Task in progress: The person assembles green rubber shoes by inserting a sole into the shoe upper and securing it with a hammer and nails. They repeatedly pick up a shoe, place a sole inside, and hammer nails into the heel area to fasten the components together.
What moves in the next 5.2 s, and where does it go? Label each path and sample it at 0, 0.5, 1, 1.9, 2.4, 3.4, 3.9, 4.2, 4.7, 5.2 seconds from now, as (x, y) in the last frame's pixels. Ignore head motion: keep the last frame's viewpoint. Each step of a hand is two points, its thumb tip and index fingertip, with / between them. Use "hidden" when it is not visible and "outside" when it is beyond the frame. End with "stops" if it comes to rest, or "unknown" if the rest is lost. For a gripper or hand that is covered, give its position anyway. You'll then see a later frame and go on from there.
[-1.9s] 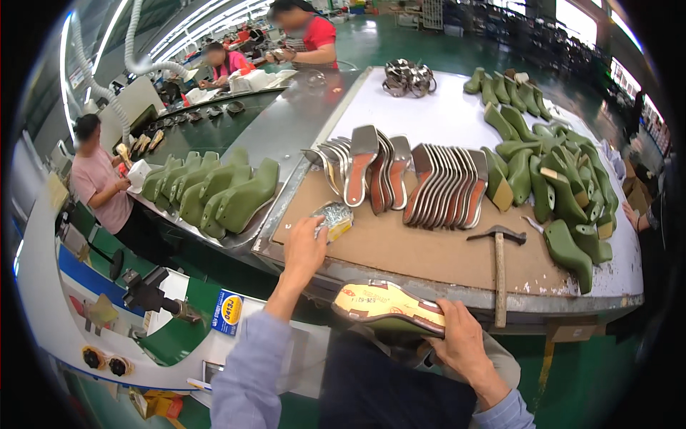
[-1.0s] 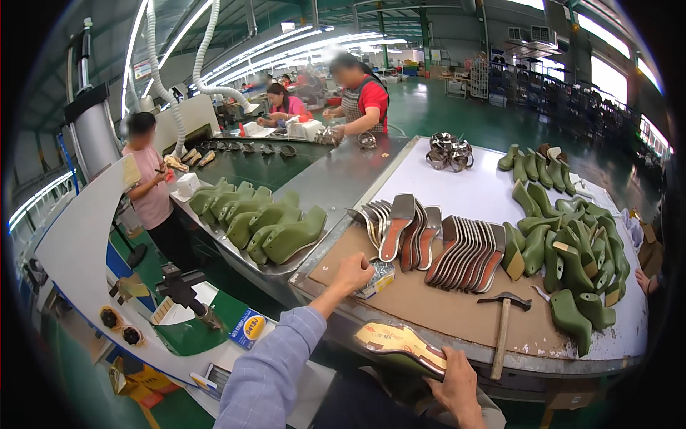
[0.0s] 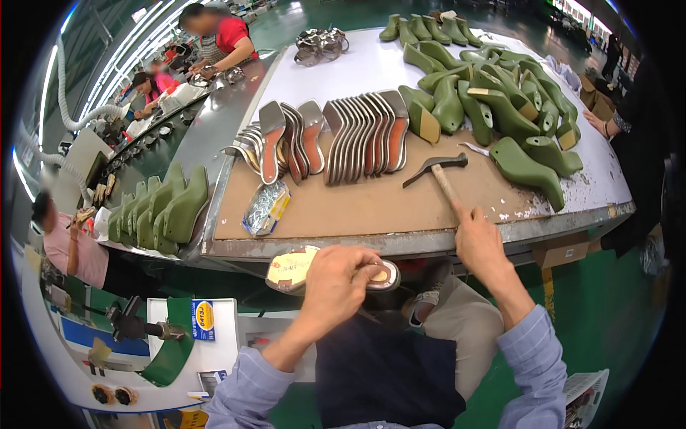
wooden-handled hammer: (448, 191) (492, 221) (471, 265) (468, 272) (429, 270) (458, 257) (518, 283) (436, 282) (441, 277) (477, 273)
left hand: (376, 271)/(376, 267) (373, 272)/(374, 269) (377, 276)/(375, 271) (364, 295)/(356, 260) (364, 293)/(352, 262) (366, 291)/(351, 261) (366, 291)/(347, 263) (366, 289)/(350, 260) (370, 292)/(350, 260) (371, 300)/(356, 262)
right hand: (459, 231)/(460, 205) (498, 283)/(505, 246) (478, 327)/(486, 296) (480, 329)/(491, 296) (471, 318)/(461, 290) (467, 306)/(471, 286) (494, 332)/(516, 313) (450, 323)/(451, 308) (452, 321)/(457, 299) (481, 311)/(484, 284)

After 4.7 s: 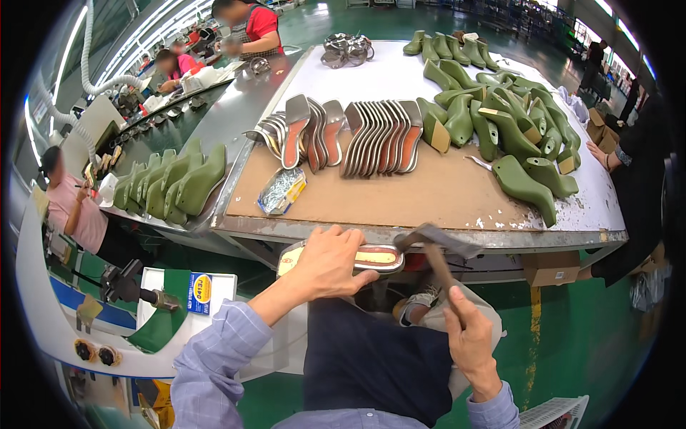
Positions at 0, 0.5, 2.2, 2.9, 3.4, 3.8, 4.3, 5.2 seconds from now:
wooden-handled hammer: (439, 266) (472, 269) (473, 299) (457, 283) (460, 209) (454, 205) stops
green shoe last with insole: (342, 260) (344, 258) (357, 258) (356, 254) (337, 205) (220, 183) (240, 173) (223, 185)
left hand: (373, 277)/(357, 246) (372, 286)/(362, 249) (347, 273)/(354, 239) (364, 280)/(372, 243) (346, 233)/(327, 184) (235, 200)/(214, 201) (245, 189)/(233, 178) (214, 196)/(233, 186)
right hand: (445, 310)/(452, 288) (473, 305)/(477, 283) (447, 338)/(446, 336) (455, 340)/(467, 313) (474, 248)/(480, 222) (470, 242)/(475, 219) (477, 243)/(479, 219) (468, 242)/(473, 221)

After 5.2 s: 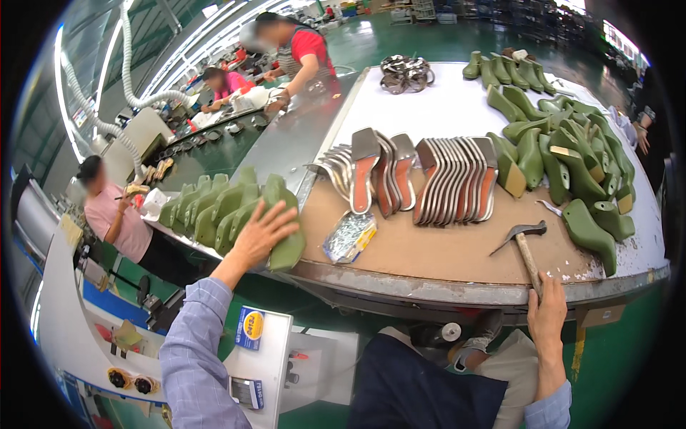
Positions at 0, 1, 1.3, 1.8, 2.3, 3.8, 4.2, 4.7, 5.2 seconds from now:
wooden-handled hammer: (526, 255) (528, 266) (528, 266) (528, 266) (528, 266) (528, 266) (528, 266) (527, 252) (546, 309)
small box of nails: (349, 237) (349, 237) (349, 237) (349, 237) (349, 237) (399, 234) (396, 239) stops
green shoe last: (590, 233) (615, 245) (580, 259) (589, 251) (451, 270) (411, 320) (419, 328) (413, 319) (413, 321)
brown and grey insole: hidden hidden (417, 179) (421, 182) (429, 205) (409, 313) (421, 321) stops
left hand: (274, 233)/(296, 225) (405, 202)/(402, 188) (427, 189)/(422, 177) (450, 197)/(432, 177) (442, 261)/(468, 247) (386, 235)/(383, 232) (438, 280)/(435, 273) (458, 321)/(456, 315) (458, 325)/(455, 318)
right hand: (535, 294)/(543, 273) (633, 218)/(639, 214) (557, 235)/(580, 201) (598, 262)/(595, 252) (466, 341)/(479, 294) (446, 342)/(458, 317) (451, 341)/(459, 317) (537, 289)/(535, 263) (543, 362)/(559, 328)

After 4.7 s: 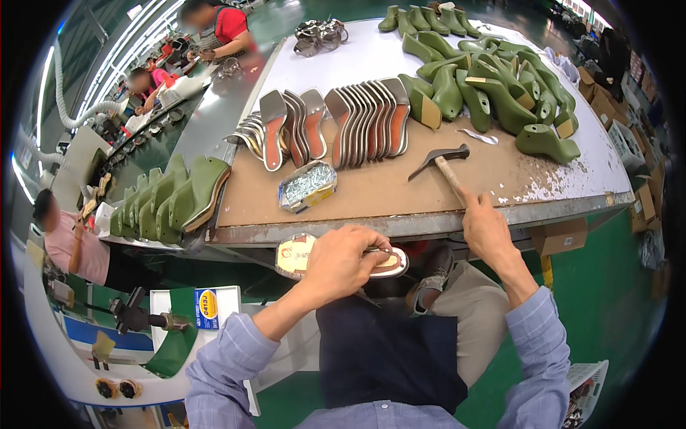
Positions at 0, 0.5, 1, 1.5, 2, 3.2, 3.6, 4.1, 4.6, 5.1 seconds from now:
wooden-handled hammer: (452, 180) (476, 229) (480, 261) (484, 271) (447, 256) (450, 268) (455, 269) (479, 190) stops
green shoe last: (343, 264) (344, 267) (344, 268) (350, 269) (345, 270) (342, 270) (346, 272) (348, 268) (233, 197) (228, 181)
brown and grey insole: (342, 257) (343, 260) (342, 259) (345, 261) (344, 261) (343, 261) (347, 262) (355, 252) (251, 187) (246, 182)
left hand: (382, 256)/(380, 251) (384, 260)/(380, 254) (386, 273)/(374, 243) (365, 285)/(368, 252) (367, 285)/(368, 253) (370, 284)/(370, 248) (372, 283)/(369, 225) (369, 273)/(365, 228) (244, 218)/(227, 226) (222, 202)/(209, 184)
right hand: (472, 216)/(463, 191) (490, 288)/(497, 249) (486, 315)/(498, 283) (480, 319)/(495, 286) (471, 310)/(473, 277) (466, 312)/(474, 280) (459, 315)/(469, 283) (498, 230)/(488, 206) stops

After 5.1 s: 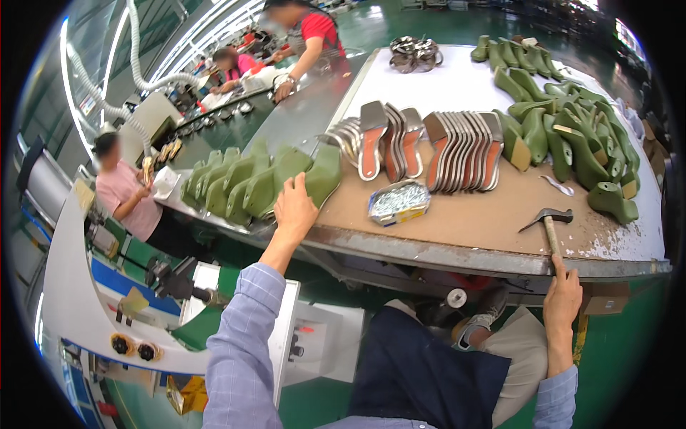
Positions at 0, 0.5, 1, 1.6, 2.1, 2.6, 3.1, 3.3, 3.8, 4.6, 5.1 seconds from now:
wooden-handled hammer: (553, 238) (561, 232) (563, 249) (563, 249) (563, 249) (563, 249) (563, 249) (563, 249) (563, 249) (561, 274) (562, 283)
small box of nails: (399, 203) (399, 203) (399, 203) (399, 203) (407, 201) (415, 199) (429, 212) stops
green shoe last: (613, 203) (613, 203) (611, 205) (570, 216) (452, 263) (421, 282) (421, 283) (419, 284) (425, 278) stops
brown and grey insole: (371, 139) (363, 124) (372, 202) (491, 223) (453, 239) (423, 267) (428, 268) (426, 268) (434, 271) stops
left hand: (310, 196)/(301, 175) (352, 149)/(342, 143) (346, 212)/(367, 222) (470, 211)/(483, 211) (398, 223)/(414, 178) (405, 200)/(401, 194) (429, 204)/(424, 199) (427, 194)/(425, 190) (465, 278)/(466, 271) (466, 285)/(467, 280) (445, 298)/(449, 261)
right hand: (558, 284)/(558, 257) (549, 277)/(560, 253) (597, 183)/(610, 186) (586, 236)/(590, 212) (480, 298)/(503, 266) (458, 309)/(469, 281) (455, 309)/(466, 280) (454, 308)/(465, 280) (513, 281)/(523, 255) (555, 329)/(567, 296) (555, 337)/(563, 305)

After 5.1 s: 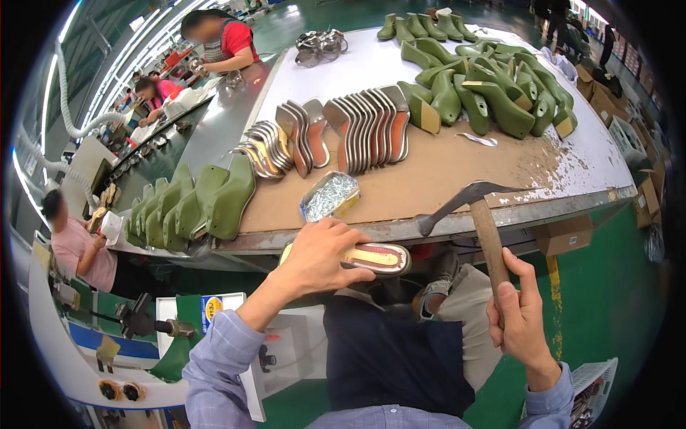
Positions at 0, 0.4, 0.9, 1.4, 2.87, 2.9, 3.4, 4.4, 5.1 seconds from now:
wooden-handled hammer: (487, 234) (476, 259) (441, 253) (448, 249) (486, 182) (482, 182) (486, 185) (484, 202) (484, 202)
green shoe last: (345, 265) (350, 265) (346, 266) (344, 269) (235, 192) (225, 191) (274, 172) stops
brown and grey insole: hidden hidden hidden hidden hidden hidden hidden (290, 203) (319, 245)
green shoe last: (501, 108) (501, 108) (501, 108) (501, 108) (501, 108) (501, 108) (501, 108) (494, 109) (481, 132)
left hand: (369, 277)/(364, 240) (371, 279)/(364, 245) (375, 276)/(362, 245) (374, 277)/(362, 244) (252, 215)/(229, 190) (218, 206)/(198, 192) (269, 192)/(257, 178) (289, 207)/(301, 204) (329, 258)/(333, 247)
right hand: (499, 290)/(499, 255) (479, 312)/(491, 274) (469, 312)/(467, 276) (464, 303)/(470, 266) (492, 222)/(489, 206) (490, 222)/(486, 208) (493, 224)/(489, 209) (466, 114)/(476, 113) (538, 116)/(554, 116)

